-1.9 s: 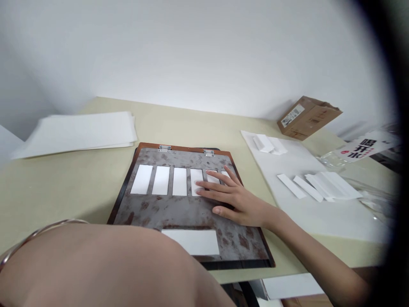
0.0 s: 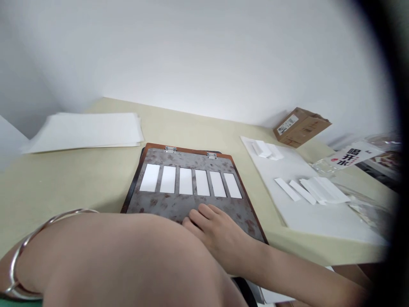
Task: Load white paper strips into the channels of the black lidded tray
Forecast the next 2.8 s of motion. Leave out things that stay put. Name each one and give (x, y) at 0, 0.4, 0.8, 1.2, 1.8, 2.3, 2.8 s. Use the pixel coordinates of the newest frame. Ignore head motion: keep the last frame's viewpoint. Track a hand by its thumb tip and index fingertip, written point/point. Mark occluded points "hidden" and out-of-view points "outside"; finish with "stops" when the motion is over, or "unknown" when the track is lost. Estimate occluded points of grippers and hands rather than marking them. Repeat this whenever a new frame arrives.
slotted metal tray lid: (189, 199) (189, 197) (238, 176) (222, 118) (203, 99) (196, 102) (211, 147)
white paper strip: (233, 185) (233, 185) (233, 185) (233, 185) (233, 185) (246, 202) (264, 220)
translucent gray film strip: hidden hidden (244, 210) (244, 210) (244, 205) (250, 224) (255, 248)
right hand: (181, 246)/(190, 235) (182, 252)/(197, 230) unknown

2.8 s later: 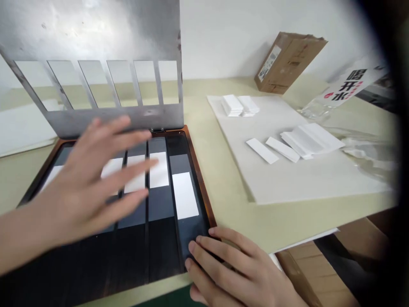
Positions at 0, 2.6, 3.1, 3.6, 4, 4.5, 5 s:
left hand: (145, 186)/(155, 162) (165, 260)/(181, 215) (162, 263)/(187, 221) (163, 263)/(187, 221) (164, 253)/(187, 204) (166, 231)/(196, 190) (167, 218)/(196, 176)

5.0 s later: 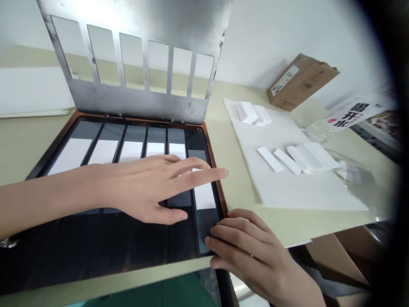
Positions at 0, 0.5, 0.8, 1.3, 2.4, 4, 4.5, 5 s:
translucent gray film strip: (206, 221) (210, 222) (210, 222) (211, 219) (198, 158) stops
left hand: (185, 207)/(226, 170) (186, 204)/(225, 170) (187, 203)/(224, 170) (186, 202)/(223, 176) (179, 202)/(209, 175) (183, 208)/(205, 197) (180, 215)/(205, 196) (184, 256)/(214, 211)
right hand: (218, 260)/(209, 244) (223, 275)/(210, 225) (212, 233)/(208, 205) (227, 224)/(222, 225) (206, 182)/(203, 181) unknown

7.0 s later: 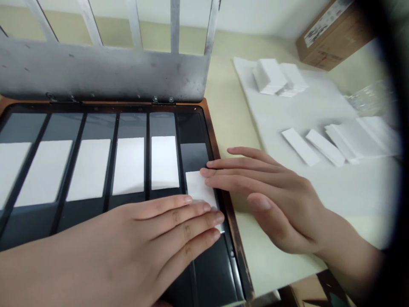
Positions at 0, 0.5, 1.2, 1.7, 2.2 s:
left hand: outside/(217, 231) (179, 304)/(217, 232) unknown
right hand: (245, 197)/(210, 185) (237, 203)/(208, 192) (226, 214)/(208, 200) (228, 213)/(207, 200) (210, 175)/(195, 151)

